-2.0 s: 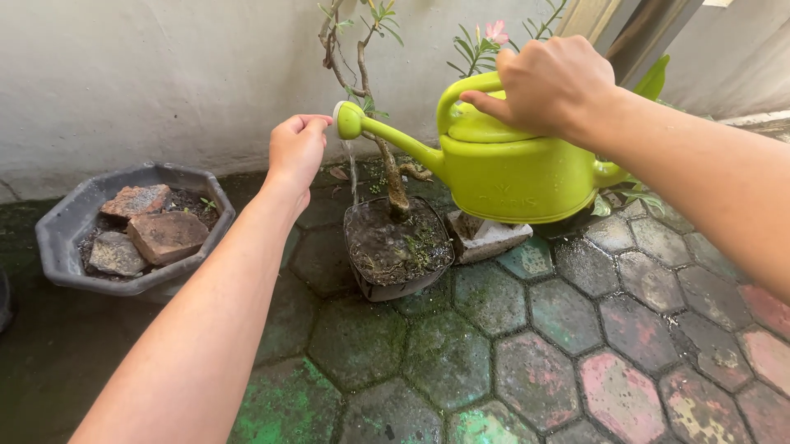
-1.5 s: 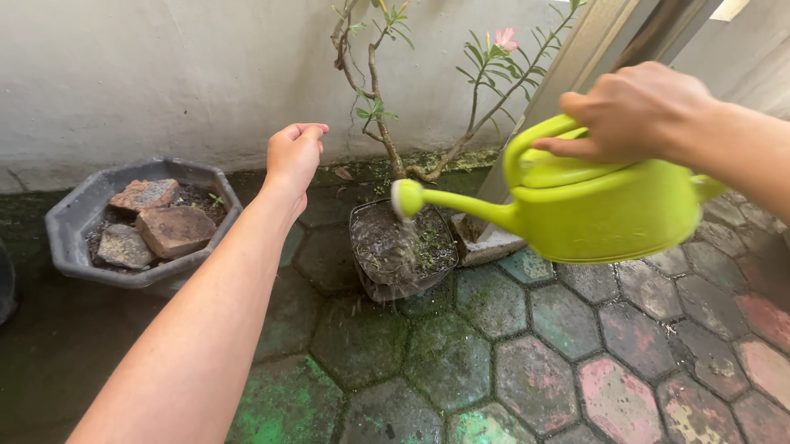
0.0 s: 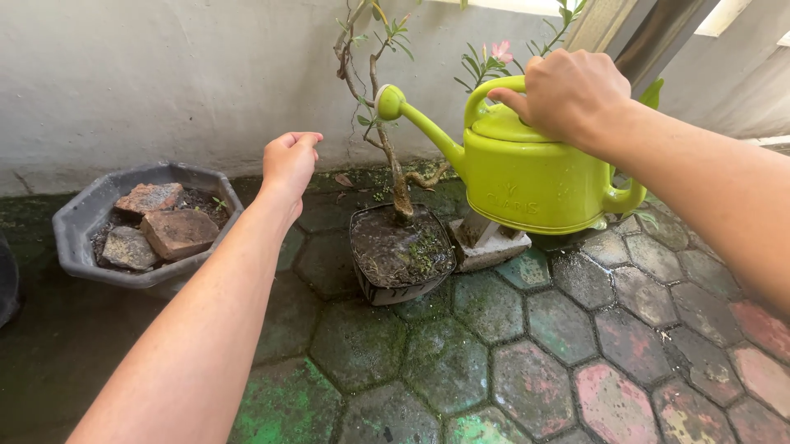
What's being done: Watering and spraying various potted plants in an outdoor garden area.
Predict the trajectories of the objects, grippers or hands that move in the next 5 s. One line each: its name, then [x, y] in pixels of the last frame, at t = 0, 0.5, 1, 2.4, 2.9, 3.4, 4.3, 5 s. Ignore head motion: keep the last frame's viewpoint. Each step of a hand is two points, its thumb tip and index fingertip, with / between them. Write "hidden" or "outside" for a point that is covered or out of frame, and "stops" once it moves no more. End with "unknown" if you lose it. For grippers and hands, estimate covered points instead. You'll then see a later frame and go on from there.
lime green watering can: [535, 173] [557, 184] [665, 212] [606, 195] [548, 120] [588, 210] [538, 158] [549, 35]
left hand: [311, 143]/[323, 141] [309, 142]/[319, 141] [308, 140]/[318, 140] [317, 145]/[327, 143] [311, 150]/[323, 144] [318, 148]/[327, 145] [321, 146]/[331, 145] [324, 143]/[338, 145]
right hand: [490, 92]/[555, 99] [518, 109]/[578, 103] [621, 135]/[692, 130] [534, 121]/[604, 117] [521, 14]/[596, 56] [524, 126]/[569, 130] [497, 81]/[544, 89] outside

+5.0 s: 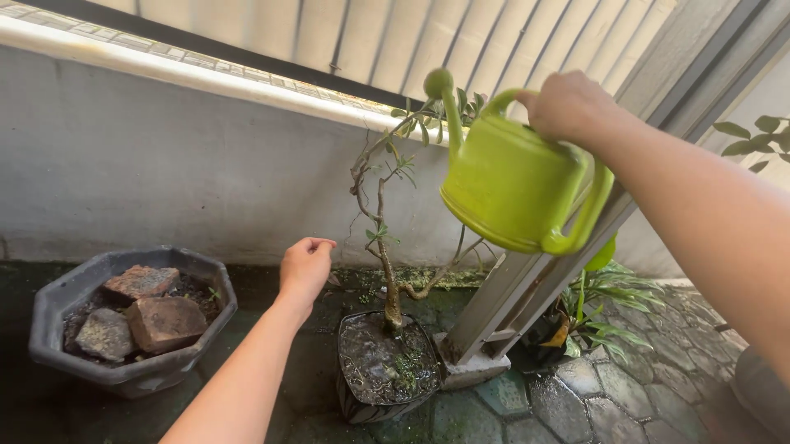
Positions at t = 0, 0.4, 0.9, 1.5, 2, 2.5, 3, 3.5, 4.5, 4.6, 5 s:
lime green watering can: [516, 183] [545, 349] [556, 183] [579, 322] [539, 189] [563, 358] [528, 152] [568, 319] [589, 366] [588, 364] [516, 236]
left hand: [324, 249]/[335, 250] [334, 248]/[342, 248] [342, 246]/[350, 245] [348, 247]/[355, 246] [349, 245]/[357, 250] [351, 247]/[356, 252] stops
right hand: [523, 101]/[518, 100] [486, 262]/[532, 266] [569, 109]/[589, 116] [535, 237]/[538, 248] [564, 108]/[560, 101] [499, 269]/[492, 283] [573, 74]/[565, 74] [513, 235]/[509, 242] [527, 268]/[525, 273] [534, 270]/[534, 276] [556, 155]/[560, 156]

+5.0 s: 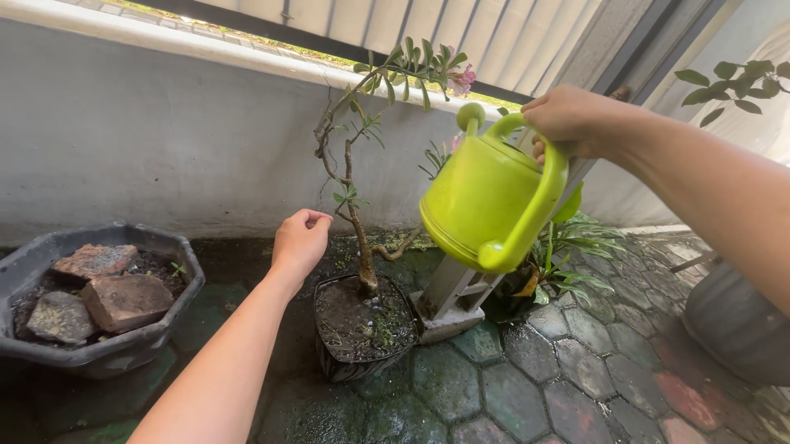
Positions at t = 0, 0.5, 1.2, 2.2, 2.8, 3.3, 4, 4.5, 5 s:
lime green watering can: [489, 200] [517, 306] [517, 235] [559, 256] [459, 140] [512, 261] [575, 263] [599, 272] [567, 280]
right hand: [526, 113]/[531, 114] [487, 223]/[472, 224] [508, 151]/[512, 153] [512, 193]/[509, 185] [469, 96]/[472, 86] [463, 183]/[473, 186] [570, 191]/[573, 181] [584, 203]/[585, 186] [563, 207]/[555, 189]

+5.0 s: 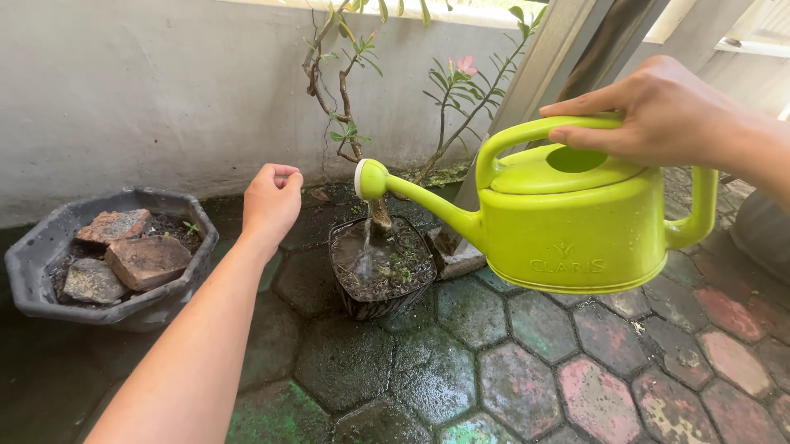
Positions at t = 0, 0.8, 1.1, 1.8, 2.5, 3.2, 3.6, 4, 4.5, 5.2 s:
lime green watering can: [570, 220] [572, 186] [605, 227] [541, 173] [535, 216] [540, 149] [537, 179] [509, 154] [461, 89] [538, 65]
right hand: [564, 137]/[554, 116] [557, 105]/[561, 82] [572, 142]/[569, 127] [482, 118]/[482, 90] [468, 147]/[465, 149] [465, 66]/[486, 70] [459, 123]/[466, 123] [447, 106]/[456, 101] [452, 188]/[456, 178] [472, 157]/[468, 146]

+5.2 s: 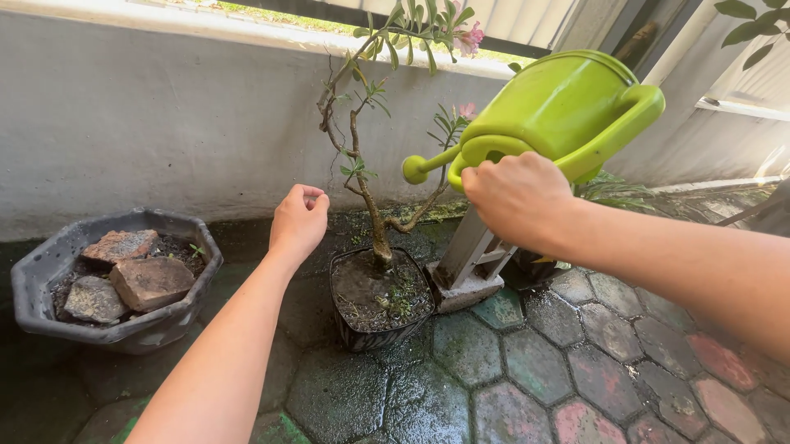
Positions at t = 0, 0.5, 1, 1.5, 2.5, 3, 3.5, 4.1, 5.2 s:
lime green watering can: [555, 113] [583, 73] [502, 308] [504, 291] hidden hidden hidden hidden hidden
left hand: [324, 203]/[322, 201] [317, 201]/[313, 196] [309, 195]/[295, 190] [289, 198]/[255, 190] unknown
right hand: [490, 195]/[486, 184] [491, 85]/[503, 85] [448, 223]/[461, 227] [466, 197]/[468, 180] unknown

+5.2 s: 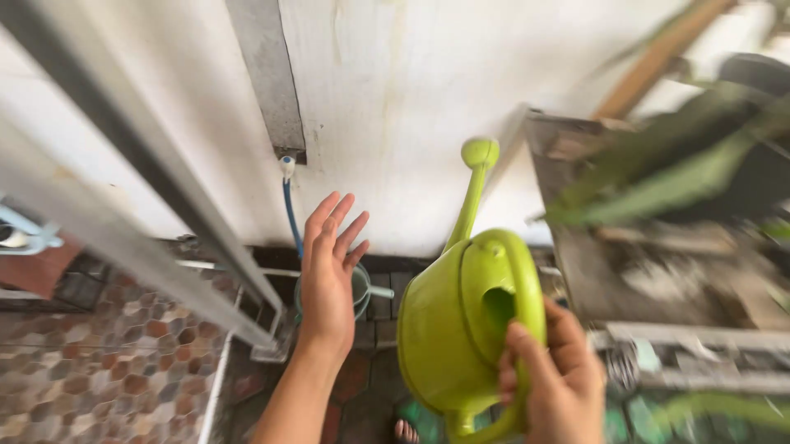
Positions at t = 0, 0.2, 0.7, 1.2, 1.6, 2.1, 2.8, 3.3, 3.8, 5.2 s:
lime green watering can: [467, 327] [474, 276] [455, 287] [446, 271] [495, 252] stops
left hand: [328, 225]/[341, 194] [379, 181]/[379, 165] [408, 215]/[405, 209] [403, 228]/[399, 220] [418, 218]/[412, 208] [586, 139]/[579, 122] outside outside outside outside
right hand: [520, 333]/[527, 302] [481, 301]/[487, 283] [463, 300]/[468, 306] [449, 288]/[454, 291] [449, 297]/[469, 289] [716, 332]/[750, 296] unknown

